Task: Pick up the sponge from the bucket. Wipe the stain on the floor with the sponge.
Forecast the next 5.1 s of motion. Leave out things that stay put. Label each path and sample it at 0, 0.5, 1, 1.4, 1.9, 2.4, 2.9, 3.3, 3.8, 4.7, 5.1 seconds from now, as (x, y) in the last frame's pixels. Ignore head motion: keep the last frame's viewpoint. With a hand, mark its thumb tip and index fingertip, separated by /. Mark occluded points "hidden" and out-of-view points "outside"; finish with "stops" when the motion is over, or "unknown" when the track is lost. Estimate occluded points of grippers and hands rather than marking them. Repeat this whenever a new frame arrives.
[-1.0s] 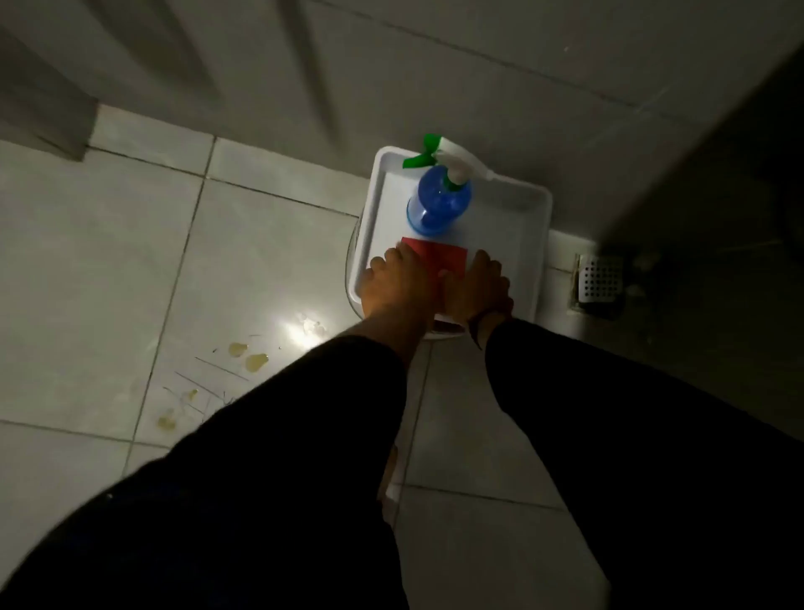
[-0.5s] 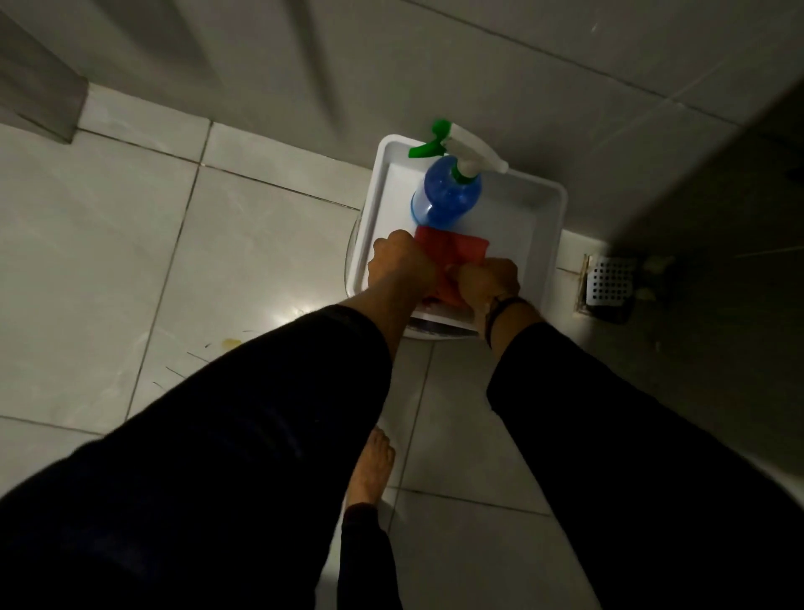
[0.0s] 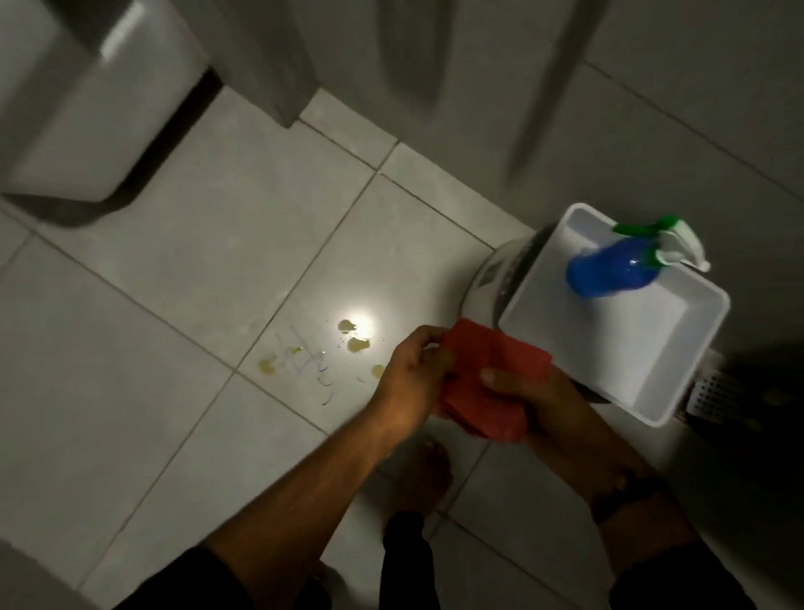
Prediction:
red sponge cloth: (491, 379) (350, 376) (322, 299) (260, 329) (266, 334) (304, 365) (355, 307) (354, 303) (316, 311) (344, 380) (295, 408)
left hand: (447, 355)/(461, 342) (280, 387)/(269, 376) (257, 402)/(229, 387) stops
right hand: (475, 380)/(468, 348) (345, 368)/(345, 349) (319, 316)/(314, 286) (253, 348)/(243, 320) (263, 364)/(262, 333) (298, 380)/(303, 350) (348, 330)/(363, 305) (335, 315)/(351, 291) (306, 328)/(316, 297) (330, 387)/(333, 358) (304, 446)/(289, 423)

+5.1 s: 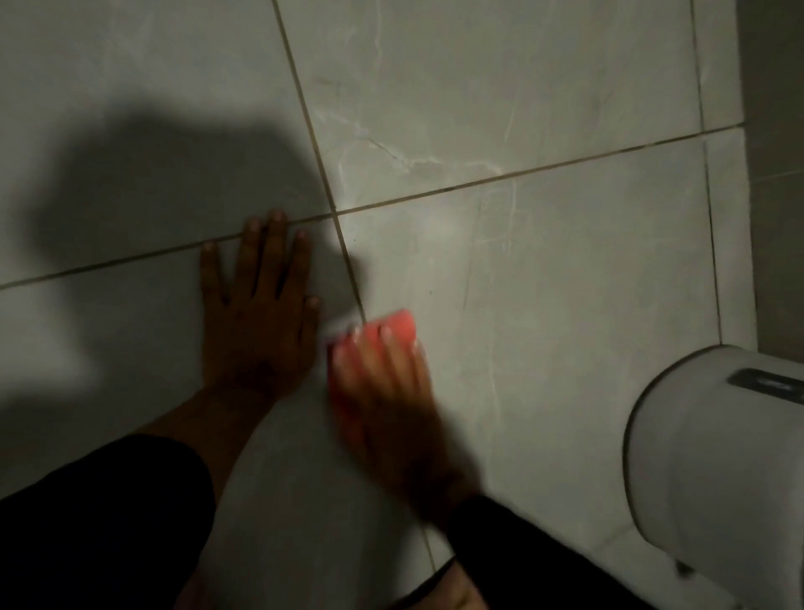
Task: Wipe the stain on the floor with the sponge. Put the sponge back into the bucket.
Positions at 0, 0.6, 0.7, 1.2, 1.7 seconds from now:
red sponge cloth: (371, 355) (435, 379) (386, 370) (558, 235) outside
left hand: (307, 295)/(291, 228) (309, 295)/(291, 228) (308, 295)/(292, 230) (332, 306)/(311, 238) outside
right hand: (346, 427)/(346, 373) (387, 396)/(418, 347) (336, 396)/(347, 338) (554, 254)/(555, 229) outside

